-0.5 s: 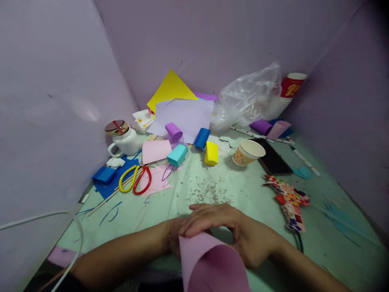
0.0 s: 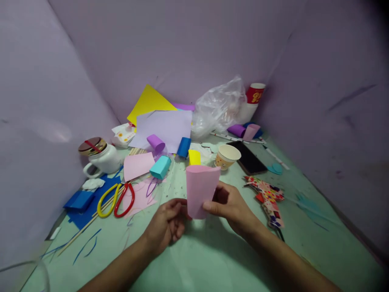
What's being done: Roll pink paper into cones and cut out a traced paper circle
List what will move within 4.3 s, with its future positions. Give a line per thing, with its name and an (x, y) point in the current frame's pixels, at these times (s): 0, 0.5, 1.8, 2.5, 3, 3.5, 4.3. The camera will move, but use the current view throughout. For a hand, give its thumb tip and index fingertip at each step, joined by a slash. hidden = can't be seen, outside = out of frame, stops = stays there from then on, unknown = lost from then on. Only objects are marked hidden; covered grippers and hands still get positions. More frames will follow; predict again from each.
rolled pink paper: (201, 191) (192, 196) (195, 193) (194, 195) (199, 192) (235, 165) (295, 190)
flat pink paper sheet: (139, 165) (139, 165) (139, 165) (139, 165) (139, 165) (139, 163) (199, 218)
left hand: (181, 201)/(186, 202) (198, 215)/(193, 200) (187, 203)/(180, 208) (199, 215)/(194, 199) (180, 198)/(184, 200) (137, 177)/(137, 170) (203, 252)/(207, 234)
right hand: (202, 210)/(198, 193) (192, 209)/(191, 195) (194, 201)/(192, 194) (194, 207)/(191, 191) (203, 188)/(196, 193) (225, 177)/(226, 172) (270, 211)/(273, 198)

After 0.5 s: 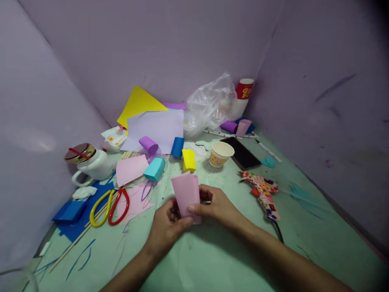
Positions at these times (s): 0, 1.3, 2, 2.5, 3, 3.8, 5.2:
rolled pink paper: (187, 196) (189, 192) (189, 195) (193, 192) (227, 161) (286, 182) hidden
flat pink paper sheet: (132, 170) (132, 170) (132, 170) (132, 170) (131, 167) (196, 218) (187, 226)
left hand: (194, 215)/(189, 200) (182, 204)/(176, 209) (195, 215)/(190, 199) (174, 199)/(179, 200) (130, 181)/(129, 173) (201, 252)/(204, 233) (184, 239)/(193, 223)
right hand: (187, 210)/(186, 195) (189, 201)/(187, 194) (188, 208)/(186, 191) (198, 187)/(191, 193) (218, 174)/(219, 169) (263, 205)/(266, 192) unknown

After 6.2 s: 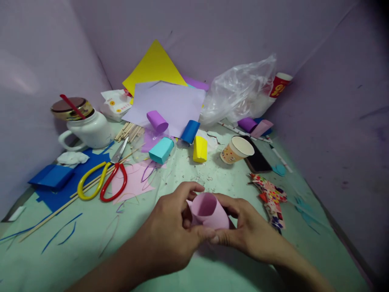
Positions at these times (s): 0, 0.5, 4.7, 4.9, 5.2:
rolled pink paper: (208, 213) (217, 232) (230, 247) stops
scissors with red and yellow handles: (109, 170) (109, 170) (172, 225) (174, 225) (175, 225)
left hand: (211, 230)/(207, 196) (202, 210)/(203, 213) (155, 230)/(171, 208) (155, 232)/(172, 210) (163, 225)/(173, 207)
right hand: (204, 240)/(192, 202) (208, 221)/(200, 214) (212, 222)/(204, 224) (213, 223)/(206, 227) (211, 219)/(210, 227)

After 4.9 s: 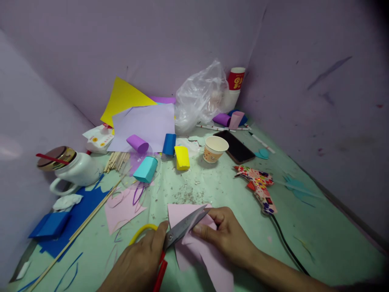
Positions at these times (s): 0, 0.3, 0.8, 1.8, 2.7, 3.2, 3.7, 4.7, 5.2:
scissors with red and yellow handles: (167, 241) (167, 240) (164, 242) (158, 245) (162, 244) (164, 244) (169, 241) (102, 225) (122, 223)
left hand: (152, 252)/(167, 226) (157, 243)/(167, 223) unknown
right hand: (191, 230)/(187, 235) (191, 226)/(195, 234) (194, 219)/(195, 226) (194, 225)/(197, 234) (188, 233)/(185, 233) (191, 229)/(193, 236) (187, 234)/(183, 232) (191, 223)/(194, 231) (192, 225)/(193, 230)

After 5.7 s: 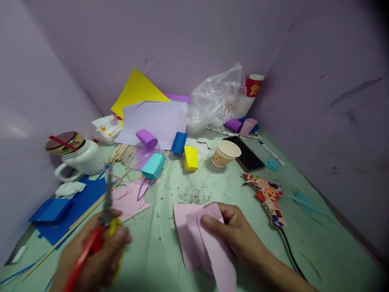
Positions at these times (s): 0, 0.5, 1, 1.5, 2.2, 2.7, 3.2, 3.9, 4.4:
rolled pink paper: (214, 245) (200, 244) (207, 250) (205, 238) (205, 234) (205, 240) (208, 238) (204, 226) (209, 231)
scissors with red and yellow handles: (154, 216) (184, 216) (182, 215) (148, 202) (149, 205) stops
right hand: (199, 217)/(198, 224) (215, 222)/(191, 205) (228, 272)/(196, 205) (215, 260)/(200, 213) (209, 239)/(203, 217) (209, 223)/(204, 221) (210, 223)/(212, 235) (219, 226)/(217, 204) (209, 213)/(208, 221)

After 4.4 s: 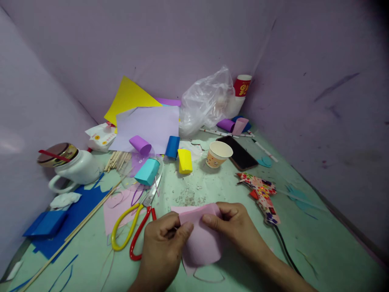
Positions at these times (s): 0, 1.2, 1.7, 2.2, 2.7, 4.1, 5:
rolled pink paper: (201, 234) (208, 236) (209, 239) (209, 243) (210, 245) (208, 247) (207, 253)
scissors with red and yellow handles: (142, 212) hidden hidden (161, 241) (159, 245) (161, 248) (163, 248)
right hand: (201, 216)/(202, 224) (202, 216)/(203, 226) (204, 219)/(205, 226) (204, 222)/(203, 229) (203, 225)/(207, 234) (201, 231)/(204, 239) (201, 235)/(207, 246)

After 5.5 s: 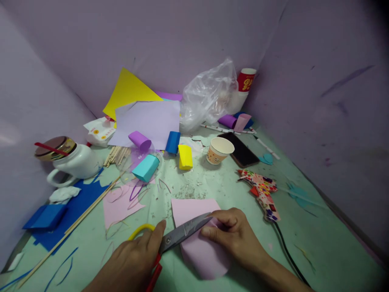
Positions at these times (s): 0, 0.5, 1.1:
rolled pink paper: (207, 248) (204, 239) (194, 220)
scissors with red and yellow handles: (163, 243) (140, 228) (102, 229)
left hand: (139, 253)/(165, 229) (134, 235)/(146, 212) (160, 248)/(165, 210)
right hand: (200, 231)/(204, 240) (200, 220)/(202, 227) (202, 202)/(195, 203)

